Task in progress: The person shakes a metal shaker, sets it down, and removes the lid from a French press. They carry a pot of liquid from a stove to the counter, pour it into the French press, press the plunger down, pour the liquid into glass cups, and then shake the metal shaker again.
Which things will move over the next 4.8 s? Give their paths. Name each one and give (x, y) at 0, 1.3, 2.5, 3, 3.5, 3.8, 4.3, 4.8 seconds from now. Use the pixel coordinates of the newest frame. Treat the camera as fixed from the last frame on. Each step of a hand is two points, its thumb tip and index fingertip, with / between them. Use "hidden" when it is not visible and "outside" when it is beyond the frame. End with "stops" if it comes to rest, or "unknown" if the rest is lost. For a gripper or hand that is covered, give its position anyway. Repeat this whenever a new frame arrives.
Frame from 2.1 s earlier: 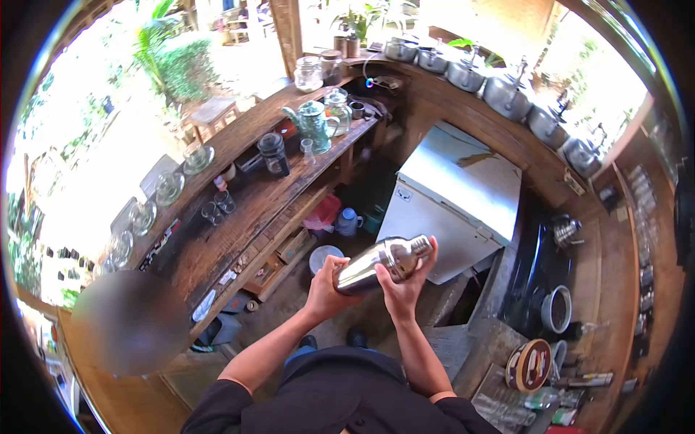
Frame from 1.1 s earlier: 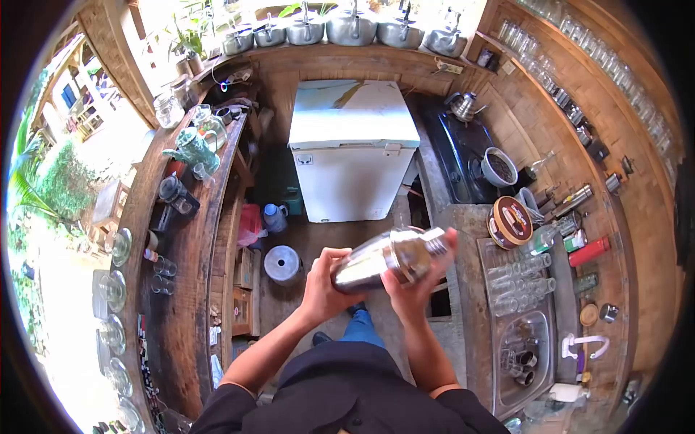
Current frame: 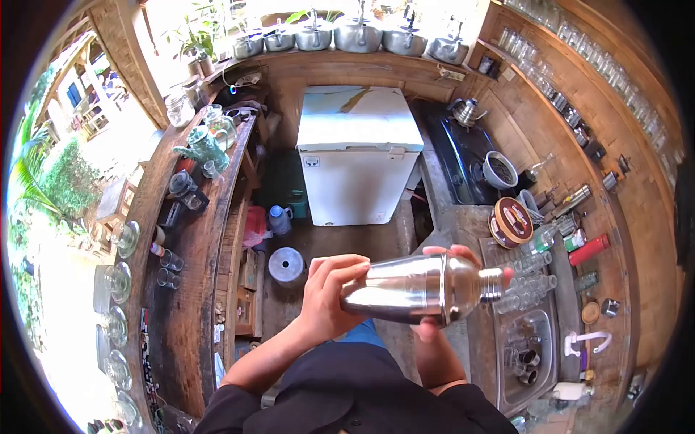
stainless steel cocktail shaker: (418, 289) (299, 231) (317, 152) (297, 167) (299, 173) (348, 142) (351, 140) (353, 136)
left hand: (372, 300)/(365, 267) (299, 272)/(266, 249) (307, 195)/(280, 173) (299, 207)/(264, 190) (311, 209)/(274, 195) (322, 183)/(297, 155) (321, 179)/(304, 152) (322, 174)/(307, 150)
right hand: (425, 337)/(503, 263) (285, 246)/(333, 171) (327, 173)/(349, 98) (298, 177)/(320, 111) (301, 184)/(323, 116) (373, 152)/(374, 94) (370, 157)/(380, 94) (376, 150)/(365, 96)

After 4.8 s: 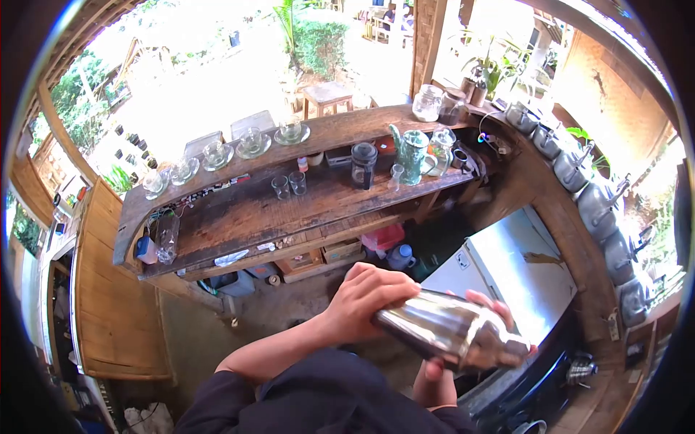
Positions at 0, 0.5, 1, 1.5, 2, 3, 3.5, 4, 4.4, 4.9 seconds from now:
stainless steel cocktail shaker: (452, 329) (418, 278) (361, 196) (312, 182) stops
black French press lid with plunger: (364, 153) (364, 153) (364, 153) (364, 153) (364, 153) (363, 151) (361, 154) (361, 154) (362, 144) (373, 124)
left hand: (402, 312)/(411, 289) (379, 284)/(381, 239) (340, 214)/(337, 177) (313, 201)/(303, 177) (313, 200)/(306, 178) (361, 182)/(349, 163) (371, 162)/(348, 145) (373, 160)/(351, 143) (373, 160)/(351, 146) (371, 163)/(345, 150)
right hand: (429, 370)/(512, 311) (390, 295)/(495, 271) (332, 193)/(411, 176) (295, 186)/(318, 157) (301, 183)/(319, 157) (361, 146)/(369, 136) (364, 146)/(367, 139) (366, 144)/(367, 137) (366, 133)/(367, 126) (381, 113)/(384, 106)

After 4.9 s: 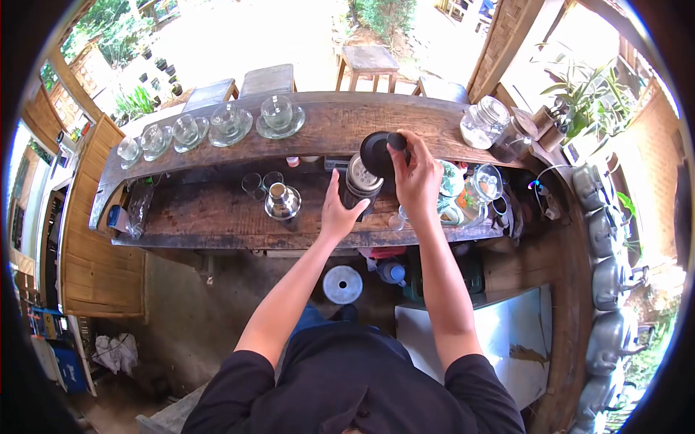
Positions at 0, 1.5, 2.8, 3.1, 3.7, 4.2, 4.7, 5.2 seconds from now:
black French press lid with plunger: (381, 155) (320, 201) stops
left hand: (366, 203)/(336, 172) (325, 228)/(315, 211) (277, 310)/(283, 305) (304, 345)/(310, 340) outside outside outside outside
right hand: (393, 149)/(403, 135) (319, 208)/(325, 193) (316, 399)/(322, 400) (326, 430)/(332, 431) outside outside outside outside

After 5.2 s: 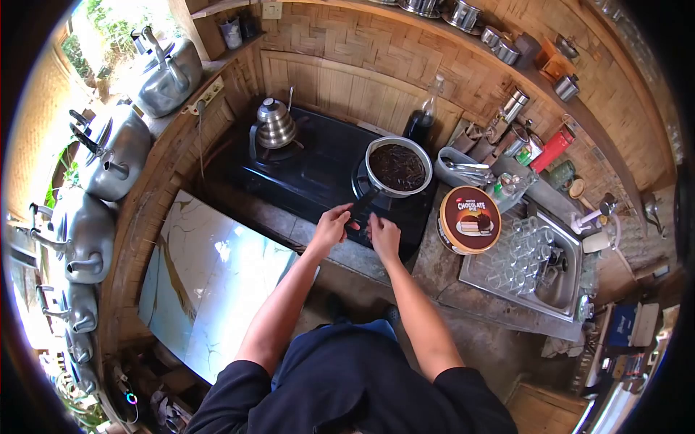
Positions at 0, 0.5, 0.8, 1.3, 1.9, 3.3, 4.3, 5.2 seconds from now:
metal saucepan with black handle: (397, 168) (398, 167) (397, 168) (391, 170) (349, 185) outside outside outside
left hand: (349, 212)/(353, 206) (352, 220)/(354, 211) (366, 229)/(365, 218) (376, 246)/(374, 231) (395, 293)/(382, 277) outside outside outside
right hand: (366, 217)/(369, 227) (370, 197)/(364, 197) (376, 201)/(370, 204) (381, 212)/(375, 218) (373, 255)/(368, 253) outside outside outside

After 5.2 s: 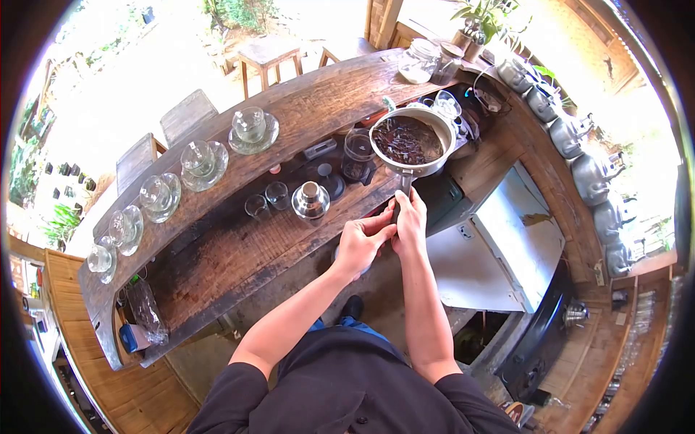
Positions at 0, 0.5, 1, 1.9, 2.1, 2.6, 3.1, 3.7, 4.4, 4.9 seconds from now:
metal saucepan with black handle: (412, 141) (408, 139) (407, 137) (407, 137) (406, 136) (405, 135) (405, 134) (404, 130) stops
right hand: (398, 191)/(396, 194) (393, 190)/(392, 190) (392, 188)/(390, 189) (393, 188)/(391, 190) (392, 188)/(390, 189) (390, 188)/(389, 186) (390, 187)/(388, 184) stops

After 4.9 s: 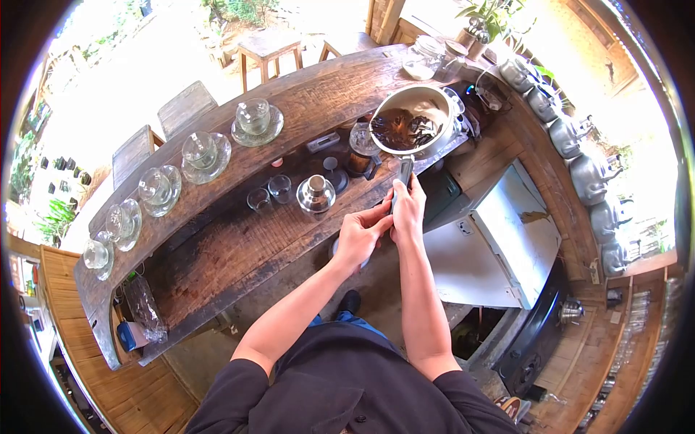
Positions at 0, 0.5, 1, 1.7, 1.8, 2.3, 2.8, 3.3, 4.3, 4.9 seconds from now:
metal saucepan with black handle: (413, 122) (412, 121) (411, 124) (460, 165) (477, 185) (547, 290) (558, 352) (551, 377) (546, 378) (545, 377)
left hand: (392, 218)/(392, 204) (390, 217)/(391, 204) (391, 217)/(392, 204) (429, 269)/(429, 246) (446, 283)/(447, 262) (510, 340)/(515, 328) (535, 368)/(535, 363) (537, 378)/(537, 376) (533, 378)/(532, 374) (478, 338)/(477, 330)
right hand: (397, 180)/(395, 175) (395, 181)/(392, 174) (396, 180)/(392, 175) (447, 224)/(439, 214) (463, 241)/(458, 245) (524, 318)/(521, 318) (541, 361)/(537, 359) (540, 378)/(538, 375) (537, 379)/(533, 375) (490, 360)/(486, 357)

